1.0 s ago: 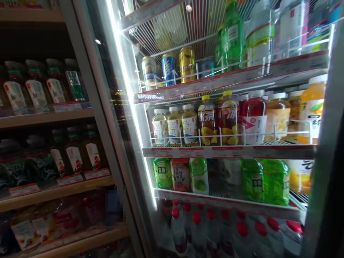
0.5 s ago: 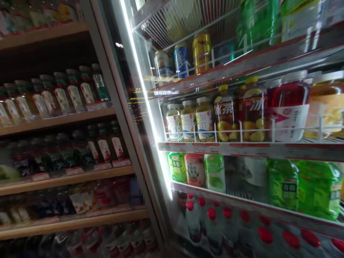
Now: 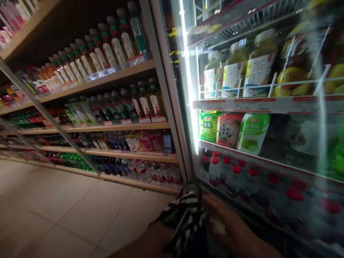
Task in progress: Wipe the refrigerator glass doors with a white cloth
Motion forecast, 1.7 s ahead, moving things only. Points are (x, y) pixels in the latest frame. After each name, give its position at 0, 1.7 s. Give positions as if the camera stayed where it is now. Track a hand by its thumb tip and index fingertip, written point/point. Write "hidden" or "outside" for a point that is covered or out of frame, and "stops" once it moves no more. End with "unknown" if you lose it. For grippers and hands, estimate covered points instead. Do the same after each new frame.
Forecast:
white cloth: (217, 226) outside
black and white striped bag: (185, 211) (191, 240)
left hand: (186, 256)/(181, 252) outside/(188, 235)
right hand: (219, 233)/(203, 203) (209, 241)/(208, 234)

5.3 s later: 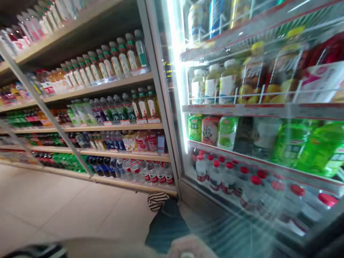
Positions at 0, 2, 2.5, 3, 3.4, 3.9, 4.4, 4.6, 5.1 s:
white cloth: (188, 249) hidden hidden (242, 152) (210, 134) (226, 130) (239, 98) (237, 107) (242, 140)

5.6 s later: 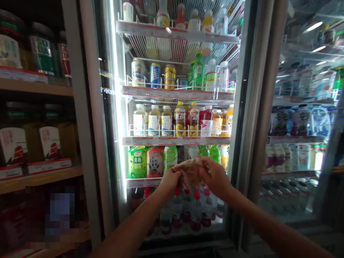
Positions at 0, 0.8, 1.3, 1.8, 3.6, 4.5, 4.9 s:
white cloth: (191, 173) (207, 131) (205, 141) (209, 133) (121, 134) (171, 127) (152, 116)
left hand: (187, 173)/(186, 174) (148, 150)/(140, 139) (151, 153)/(142, 141) (151, 157)/(143, 144) (128, 138)/(129, 138) (167, 140)/(177, 132) (162, 134)/(161, 120)
right hand: (197, 169)/(194, 168) (208, 138)/(204, 127) (207, 148)/(202, 137) (201, 148)/(201, 135) (205, 148)/(207, 135) (211, 147)/(214, 135) (208, 149)/(212, 137)

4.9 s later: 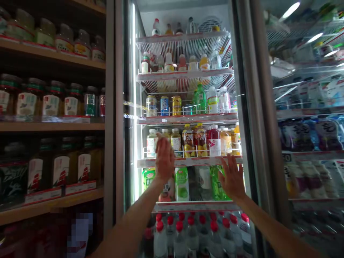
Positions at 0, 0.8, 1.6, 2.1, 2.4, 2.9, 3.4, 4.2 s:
white cloth: (163, 141) hidden (154, 157) (169, 168) (150, 159) (179, 150) (186, 134) (195, 140)
right hand: (219, 170)/(221, 157) (220, 172)/(222, 157) (220, 172)/(222, 158) (221, 173)/(222, 157) (221, 174)/(221, 158) (222, 174)/(222, 159) (228, 174)/(223, 160) (202, 161)/(197, 148)

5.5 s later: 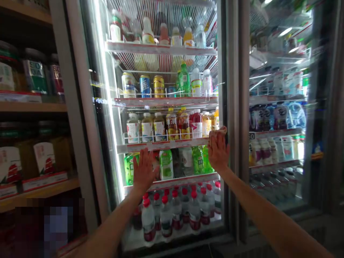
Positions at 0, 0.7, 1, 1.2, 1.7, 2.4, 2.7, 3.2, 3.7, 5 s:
white cloth: (219, 136) (201, 145) (197, 156) (216, 149) (178, 172) (160, 179) (158, 163) (140, 191) (150, 181) (220, 153)
left hand: (158, 162)/(152, 148) (156, 172)/(154, 156) (156, 173)/(153, 158) (155, 173)/(153, 159) (154, 177)/(153, 164) (134, 200)/(132, 182) (126, 203)/(125, 186) (113, 214)/(113, 194) (121, 201)/(119, 185) unknown
right hand: (202, 149)/(203, 138) (194, 160)/(193, 150) (198, 166)/(195, 155) (206, 164)/(207, 153) (185, 184)/(178, 172) (168, 192)/(158, 182) (163, 189)/(154, 177) (148, 198)/(134, 189) (158, 194)/(147, 185) (214, 170)/(214, 157)

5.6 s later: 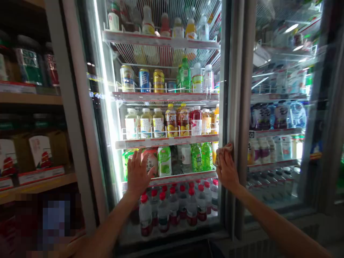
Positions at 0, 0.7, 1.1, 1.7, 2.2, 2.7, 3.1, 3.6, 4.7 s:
white cloth: (225, 152) (220, 140) (208, 134) (183, 127) (167, 136) (194, 122) (214, 122) (195, 125) (154, 137)
left hand: (153, 165)/(148, 153) (147, 162)/(142, 149) (148, 162)/(142, 149) (147, 164)/(142, 150) (140, 150)/(131, 137) (142, 151)/(131, 137) (142, 151)/(132, 138) (141, 151)/(131, 138) (132, 152)/(124, 140)
right hand: (218, 162)/(220, 149) (213, 155)/(215, 142) (200, 150)/(201, 138) (177, 148)/(174, 136) (174, 149)/(166, 138) (190, 136)/(188, 125) (200, 136)/(201, 124) (192, 139)/(191, 128) (164, 145)/(152, 135)

